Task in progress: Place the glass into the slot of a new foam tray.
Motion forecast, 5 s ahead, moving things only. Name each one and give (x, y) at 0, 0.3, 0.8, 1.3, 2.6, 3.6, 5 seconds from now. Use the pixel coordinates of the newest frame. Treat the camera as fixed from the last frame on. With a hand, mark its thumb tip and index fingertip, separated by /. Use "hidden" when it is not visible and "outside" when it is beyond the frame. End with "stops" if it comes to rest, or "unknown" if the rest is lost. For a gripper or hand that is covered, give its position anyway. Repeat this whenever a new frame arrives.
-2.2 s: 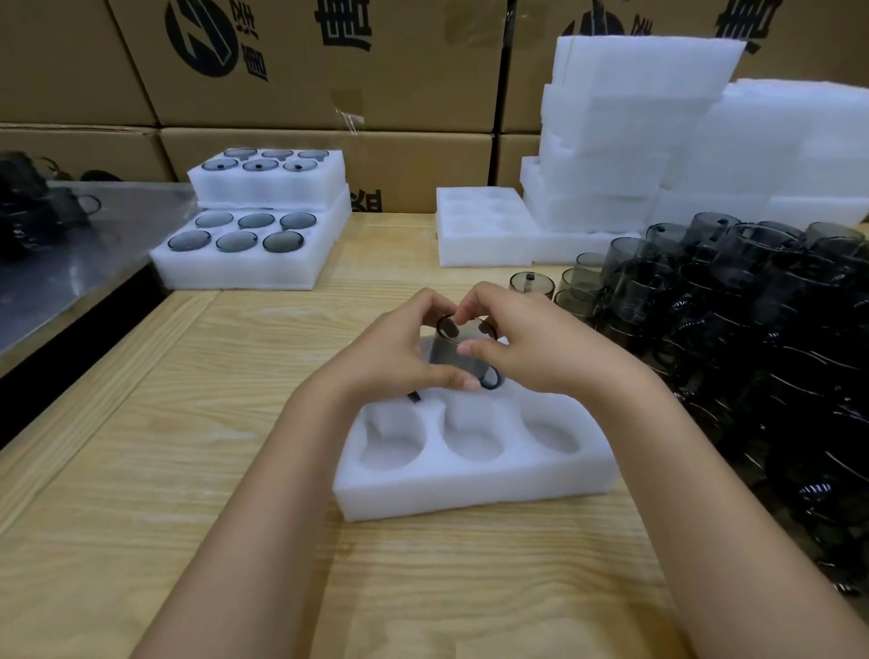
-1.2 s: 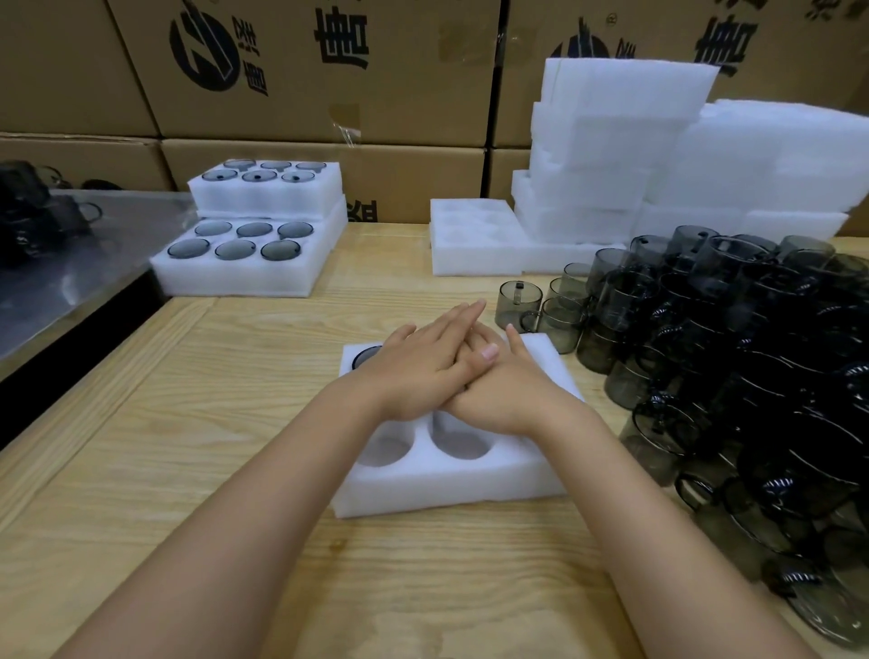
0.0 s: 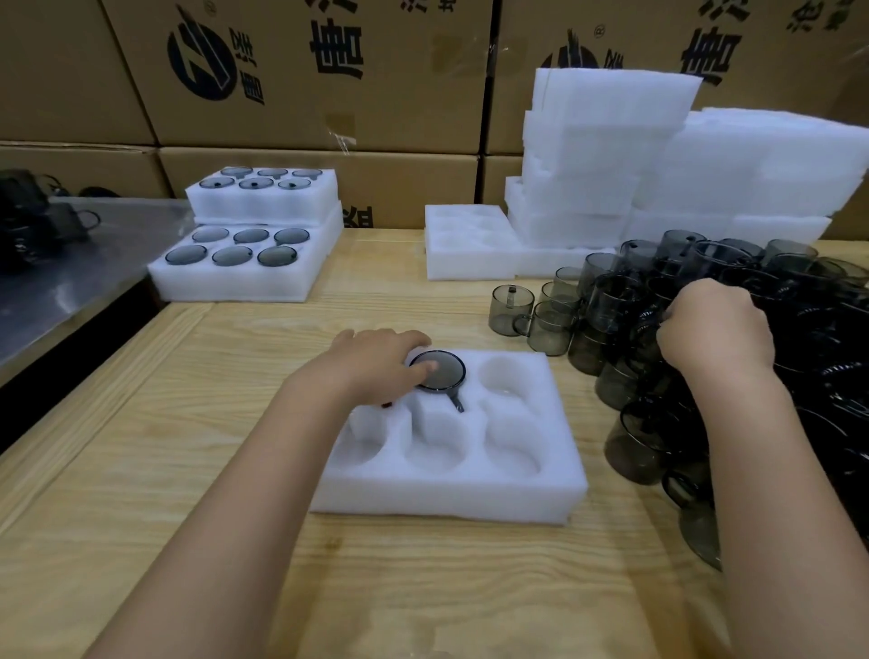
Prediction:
smoky glass mug: (668, 318) (643, 311) (606, 315) (501, 324) (528, 392) (503, 380) (503, 380)
left hand: (432, 355)/(430, 337) (484, 344)/(474, 309) (480, 345)/(477, 320) (503, 351)/(503, 296) (539, 324)/(522, 288) (420, 306)/(404, 279) (342, 373)/(355, 352)
right hand: (679, 331)/(678, 330) (659, 296)/(651, 299) (627, 313)/(622, 309) (526, 326)/(519, 330) (490, 369)/(469, 353) (453, 388)/(476, 333) (592, 280)/(588, 294)

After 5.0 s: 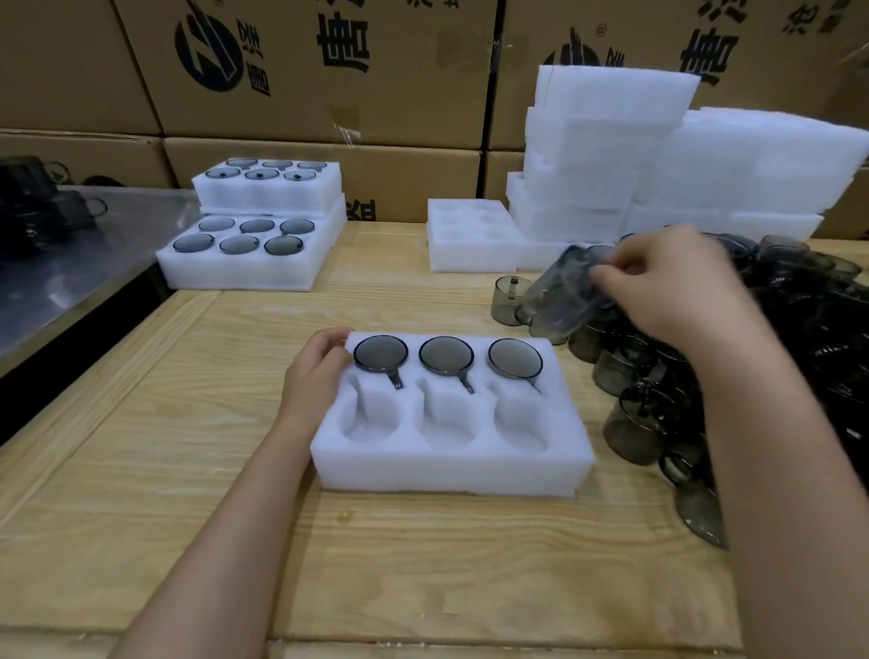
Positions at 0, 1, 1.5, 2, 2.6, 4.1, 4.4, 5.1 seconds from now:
smoky glass mug: (565, 288) (364, 369) (360, 400) (346, 408) hidden (366, 407) stops
smoky glass mug: hidden hidden hidden hidden hidden (628, 395) (554, 307) (468, 352)
left hand: (352, 356)/(364, 336) (359, 360)/(384, 330) (348, 376)/(378, 315) (352, 313)/(378, 276) (397, 364)/(419, 328) (610, 353)/(599, 356) (529, 281)/(506, 306) (448, 324)/(429, 347)
right hand: (595, 266)/(591, 280) (403, 338)/(391, 354) (384, 359)/(376, 379) (341, 354)/(344, 362) (340, 404)/(322, 351) unknown

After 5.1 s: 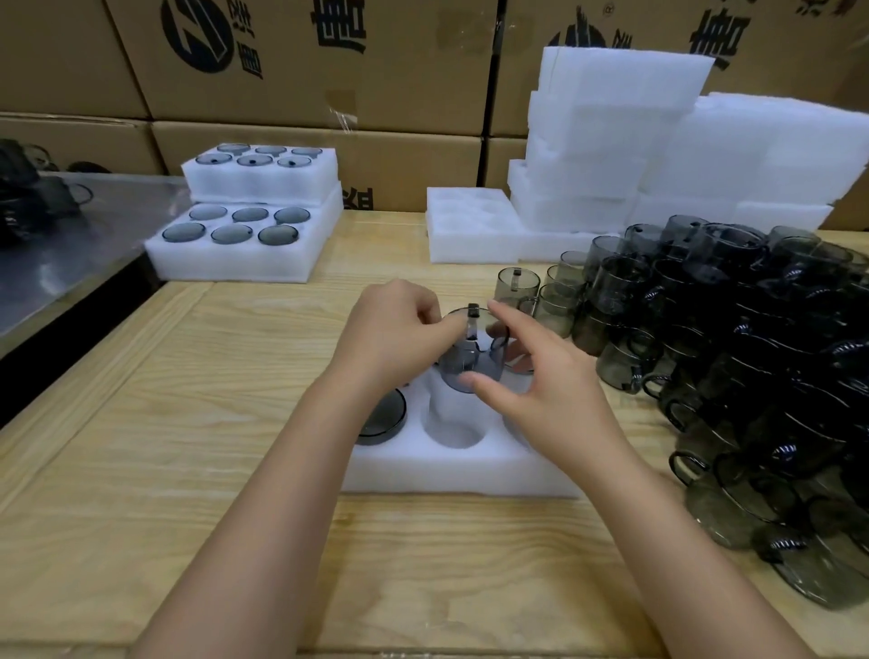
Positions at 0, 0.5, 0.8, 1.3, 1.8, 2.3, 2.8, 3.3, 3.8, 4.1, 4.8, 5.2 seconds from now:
white foam tray: (459, 419) (459, 419) (459, 419) (459, 419) (459, 419) (459, 419) (459, 419) (435, 383) stops
smoky glass mug: (472, 348) (464, 379) (461, 397) (454, 401) (446, 417) hidden hidden hidden (417, 375) stops
smoky glass mug: (626, 361) (626, 361) (626, 361) (626, 361) (626, 361) (626, 361) (626, 361) (616, 364) (581, 357) (506, 326) (495, 354) (505, 357)
left hand: (451, 318)/(432, 342) (436, 352)/(444, 321) (437, 389)/(442, 359) (424, 393)/(451, 360) (488, 296)/(511, 279) (506, 366)/(525, 353) (532, 403)/(503, 346) (480, 380)/(442, 381) (497, 384)/(495, 347) (518, 382)/(461, 292) (505, 372)/(453, 320) (510, 374)/(471, 332)
right hand: (460, 376)/(480, 299) (476, 405)/(467, 331) (457, 432)/(441, 342) (429, 447)/(438, 365) (424, 351)/(402, 323) (419, 409)/(396, 348) (527, 334)/(514, 313) (613, 366)/(625, 343) (591, 350)/(594, 344) (538, 351)/(531, 342) (473, 358)/(491, 306) (480, 354)/(512, 290)

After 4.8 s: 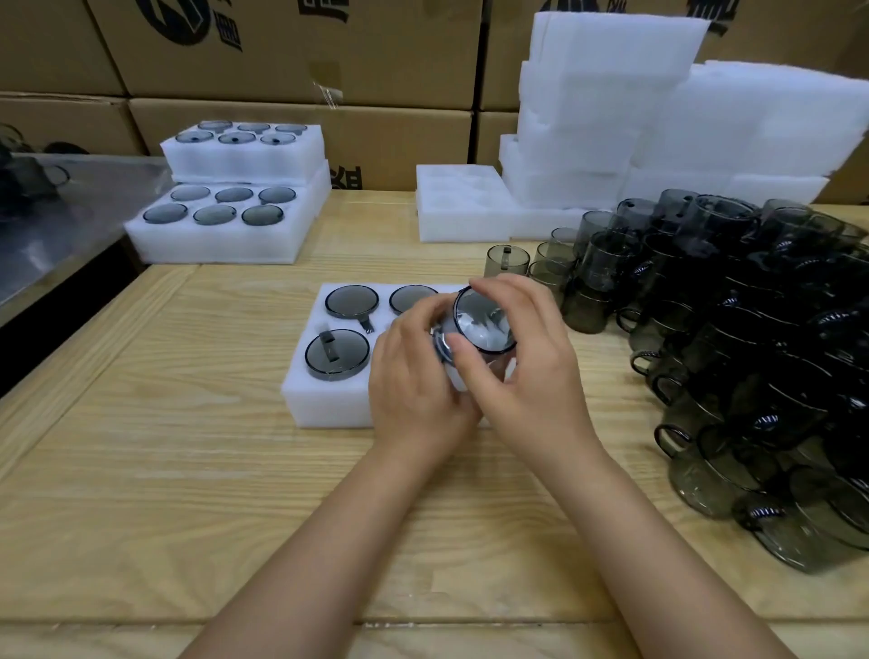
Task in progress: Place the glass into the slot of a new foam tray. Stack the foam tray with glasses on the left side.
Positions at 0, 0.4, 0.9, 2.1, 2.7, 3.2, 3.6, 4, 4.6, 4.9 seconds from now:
white foam tray: (414, 356) (414, 356) (414, 356) (414, 356) (414, 353) (408, 339) (392, 303) (317, 243) (192, 163) (200, 178)
smoky glass mug: (413, 300) (413, 300) (413, 300) (413, 300) (413, 300) (402, 288) (404, 249) (328, 192) (211, 132) (221, 147)
smoky glass mug: (475, 300) (475, 300) (475, 300) (475, 300) (475, 300) (467, 288) (471, 261) (392, 196) (261, 138) (268, 152)
smoky glass mug: (337, 355) (337, 355) (337, 355) (337, 355) (337, 355) (330, 350) (312, 293) (235, 241) (126, 144) (142, 157)
smoky glass mug: (401, 353) (401, 353) (401, 353) (401, 353) (404, 352) (407, 352) (390, 309) (306, 247) (185, 151) (196, 163)
smoky glass mug: (478, 330) (490, 333) (486, 345) hidden (490, 356) (488, 353) (474, 326) (383, 256) (244, 158) (250, 169)
left hand: (490, 348)/(437, 297) (494, 350)/(456, 308) (452, 361)/(442, 298) (530, 318)/(499, 280) (453, 287)/(390, 245) (334, 357)/(345, 341) (309, 302)/(329, 300) (276, 250)/(281, 261) (162, 142)/(160, 177) (155, 145)/(156, 194)
right hand: (456, 334)/(474, 281) (464, 330)/(496, 265) (463, 358)/(468, 298) (463, 337)/(463, 281) (520, 314)/(496, 311) (508, 311)/(487, 299) (495, 307)/(498, 268) (495, 315)/(478, 292) (453, 335)/(436, 329) (460, 346)/(433, 335)

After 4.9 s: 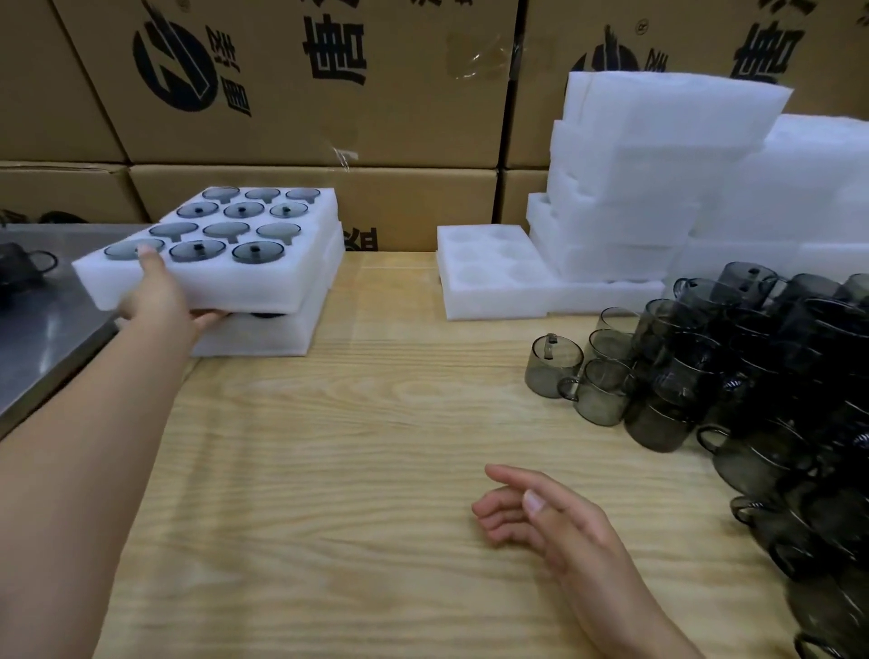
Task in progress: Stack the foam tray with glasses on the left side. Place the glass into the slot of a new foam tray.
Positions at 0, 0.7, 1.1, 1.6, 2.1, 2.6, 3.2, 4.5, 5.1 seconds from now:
white foam tray: (492, 269) (492, 269) (492, 269) (408, 311) (413, 462) (425, 497) (568, 595) outside outside
smoky glass mug: hidden hidden hidden hidden hidden hidden hidden (460, 456) (454, 483)
left hand: (150, 236)/(152, 283) (297, 311)/(195, 298) (471, 318)/(469, 259) (467, 352)/(449, 347) (495, 512)/(485, 465) (312, 414)/(296, 377) (420, 517)/(421, 446) (454, 503)/(442, 438) (411, 461)/(449, 448)
right hand: (521, 505)/(482, 479) (519, 496)/(480, 479) (515, 507)/(479, 491) (503, 489)/(482, 485) (504, 488)/(498, 464) (553, 510)/(547, 500) (704, 538)/(699, 524) (434, 454)/(466, 487) (420, 469)/(444, 415)

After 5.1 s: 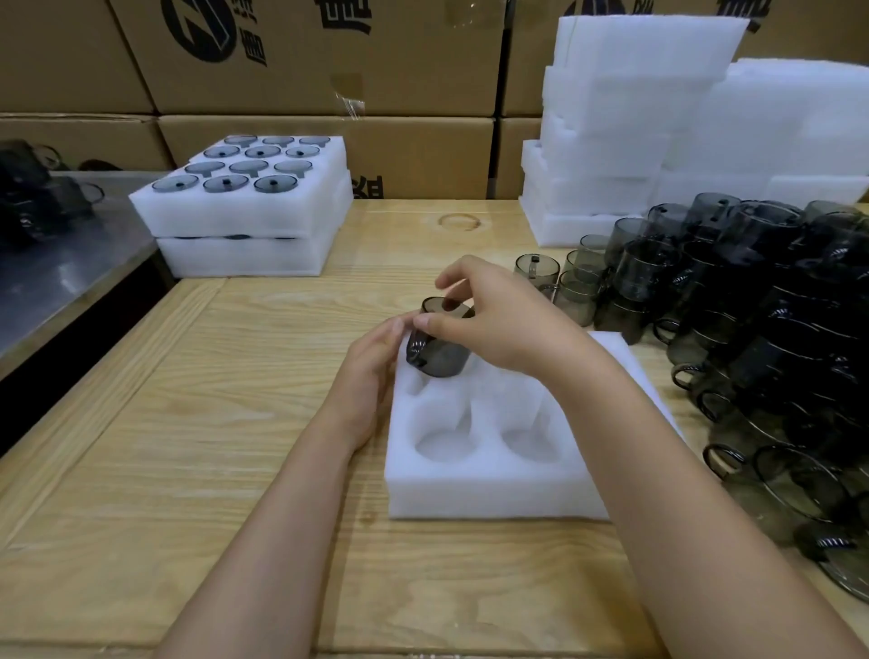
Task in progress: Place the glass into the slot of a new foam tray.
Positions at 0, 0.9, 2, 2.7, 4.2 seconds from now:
smoky glass mug: hidden hidden hidden (700, 357) (520, 342)
left hand: (406, 323)/(437, 319) (430, 325)/(423, 291) (434, 363)/(434, 305) (432, 360)/(434, 310) (493, 334)/(517, 306)
right hand: (410, 312)/(431, 284) (406, 345)/(403, 302) (757, 361)/(806, 359) (677, 336)/(698, 334) (484, 328)/(508, 299)

